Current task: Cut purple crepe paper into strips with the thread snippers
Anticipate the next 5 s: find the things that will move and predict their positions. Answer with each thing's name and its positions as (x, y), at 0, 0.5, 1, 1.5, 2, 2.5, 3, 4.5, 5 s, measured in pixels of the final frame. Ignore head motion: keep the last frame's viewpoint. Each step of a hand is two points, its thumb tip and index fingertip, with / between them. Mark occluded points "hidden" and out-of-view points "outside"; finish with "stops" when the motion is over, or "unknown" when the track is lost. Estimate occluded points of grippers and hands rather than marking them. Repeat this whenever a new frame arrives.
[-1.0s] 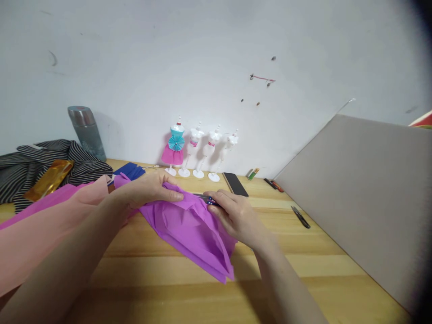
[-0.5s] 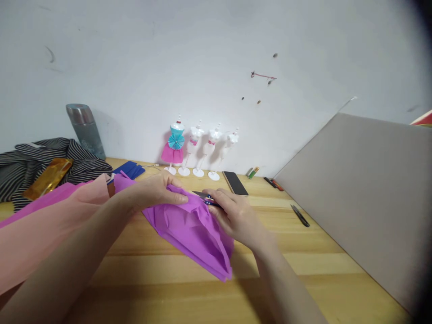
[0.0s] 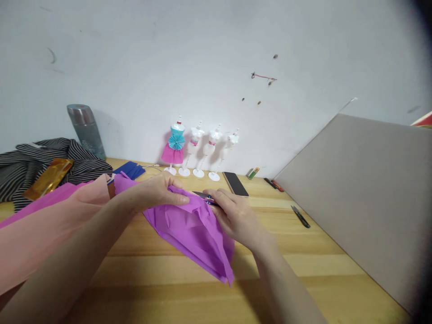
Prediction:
left hand: (189, 202)/(187, 206) (190, 202)/(185, 208) (191, 201)/(188, 206) (192, 202)/(179, 209) (192, 202)/(175, 207) (193, 203)/(177, 208) (194, 205)/(183, 212) (183, 198)/(183, 200) (188, 199)/(187, 204)

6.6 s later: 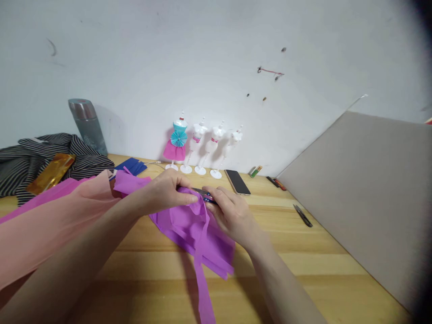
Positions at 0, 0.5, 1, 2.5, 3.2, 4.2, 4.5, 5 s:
purple crepe paper sheet: (190, 225) (188, 223) (187, 222) (190, 226) (177, 220) (179, 219) (178, 218) (180, 222)
blue thread snippers: (208, 196) (208, 197) (207, 197) (212, 204) stops
right hand: (206, 203)/(200, 191) (206, 203)/(201, 194) (207, 202)/(200, 193) (200, 204)/(211, 216) stops

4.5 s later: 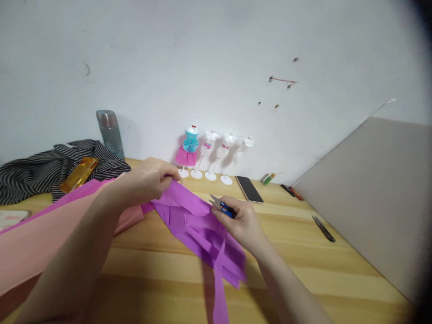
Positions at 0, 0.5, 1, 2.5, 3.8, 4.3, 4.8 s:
purple crepe paper sheet: (192, 221) (194, 224) (199, 225) stops
left hand: (168, 181)/(178, 188) (192, 195)/(178, 190) (190, 198)/(194, 202) (196, 199)/(194, 200) (195, 197)/(195, 196) stops
right hand: (214, 208)/(222, 219) (214, 208)/(223, 218) (215, 207)/(223, 218) (223, 208)/(216, 198) stops

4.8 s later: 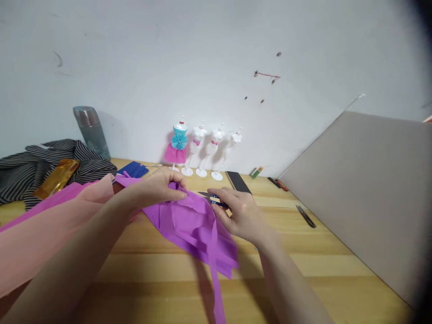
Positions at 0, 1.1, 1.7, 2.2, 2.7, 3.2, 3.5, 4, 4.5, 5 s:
left hand: (184, 196)/(184, 195) (186, 199)/(190, 199) (191, 200)/(188, 203) (191, 198)/(189, 201) (191, 199)/(187, 202) (188, 199)/(187, 199) (183, 198)/(188, 192) (185, 197)/(187, 197) stops

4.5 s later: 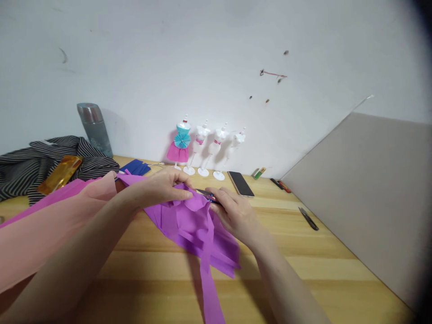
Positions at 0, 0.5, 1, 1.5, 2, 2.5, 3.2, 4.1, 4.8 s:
blue thread snippers: (211, 196) (212, 196) (210, 199) (211, 197) (211, 198) (211, 197) (210, 197) (218, 196) (210, 207)
right hand: (210, 203)/(204, 193) (212, 202)/(206, 191) (210, 206)/(205, 193) (211, 205)/(205, 193) (212, 205)/(206, 195) (212, 203)/(205, 192) (210, 204)/(203, 192) (218, 200)/(212, 189) (197, 208)/(200, 214)

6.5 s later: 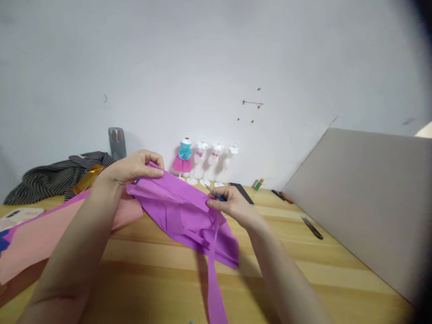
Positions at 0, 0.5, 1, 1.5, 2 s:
purple crepe paper sheet: (181, 211) (182, 215) (180, 215) (184, 220) (185, 219)
blue thread snippers: (217, 195) (214, 199) (209, 202) (210, 200) (214, 199)
left hand: (165, 176)/(158, 174) (160, 181)/(157, 180) (160, 180)/(164, 178) (179, 177)/(172, 182) (176, 193)/(171, 188)

